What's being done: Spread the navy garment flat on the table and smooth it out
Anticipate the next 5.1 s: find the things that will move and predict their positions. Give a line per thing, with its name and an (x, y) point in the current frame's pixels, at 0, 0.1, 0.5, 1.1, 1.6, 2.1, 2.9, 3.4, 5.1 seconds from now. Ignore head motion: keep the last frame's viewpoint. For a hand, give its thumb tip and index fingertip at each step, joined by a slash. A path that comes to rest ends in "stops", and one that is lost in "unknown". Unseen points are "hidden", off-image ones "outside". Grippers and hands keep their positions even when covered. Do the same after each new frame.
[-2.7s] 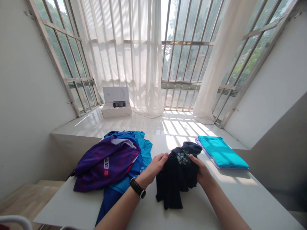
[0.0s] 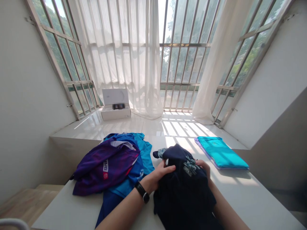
navy shirt with patterned shoulders: (183, 188) (183, 189) (179, 189) (178, 189) (178, 189) (177, 192) (175, 189) (179, 199) (164, 194)
left hand: (176, 167)/(176, 157) (172, 162)/(170, 149) (165, 157)/(164, 148) (163, 152)/(161, 145) (164, 154)/(161, 145) (164, 157)/(165, 149) (151, 148)/(146, 138) (166, 172)/(178, 160) unknown

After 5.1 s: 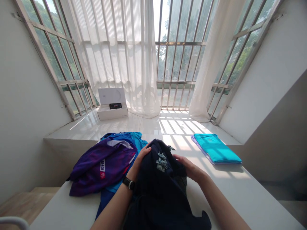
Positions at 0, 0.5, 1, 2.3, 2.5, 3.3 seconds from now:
navy shirt with patterned shoulders: (161, 190) (160, 184) (165, 183) (166, 184) (168, 180) (172, 164)
right hand: (177, 158)/(167, 158) (188, 146)/(184, 144) (201, 150)/(195, 147) (170, 171)/(173, 170) (172, 168)/(175, 162) (174, 157)/(173, 149)

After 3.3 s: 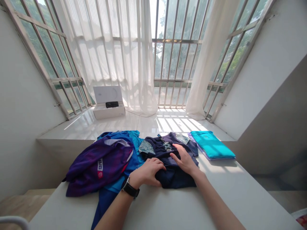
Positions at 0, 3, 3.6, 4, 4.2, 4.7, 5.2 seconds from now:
navy shirt with patterned shoulders: (170, 161) (174, 185) (171, 180) stops
left hand: (161, 186)/(166, 172) (163, 161)/(163, 161) (153, 154)/(148, 144) (153, 152)/(148, 145) (155, 152)/(152, 145) (155, 148)/(151, 142) (152, 144)/(147, 136)
right hand: (172, 154)/(171, 146) (204, 202)/(206, 206) (165, 154)/(167, 146) stops

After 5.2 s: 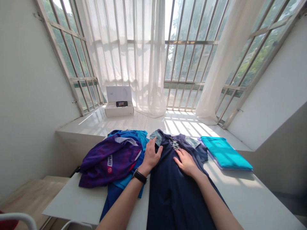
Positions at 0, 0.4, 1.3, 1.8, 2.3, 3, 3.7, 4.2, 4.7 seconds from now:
left hand: (160, 146)/(155, 137) (157, 145)/(155, 138) (172, 163)/(173, 159) (167, 160)/(167, 144) (156, 145)/(147, 133) (157, 150)/(154, 139) (150, 152)/(153, 141) (157, 146)/(148, 139) (158, 154)/(160, 146)

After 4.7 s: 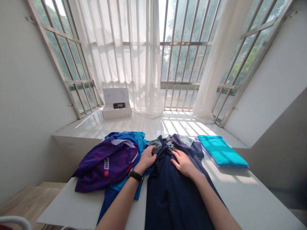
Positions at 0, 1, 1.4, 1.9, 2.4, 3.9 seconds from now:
navy shirt with patterned shoulders: (176, 183) (175, 183) (174, 181) (175, 181) (175, 180) (179, 189)
left hand: (156, 155)/(157, 146) (153, 150)/(155, 144) (170, 169)/(167, 155) (170, 170)/(167, 158) (169, 169)/(167, 158) (175, 168)/(172, 156)

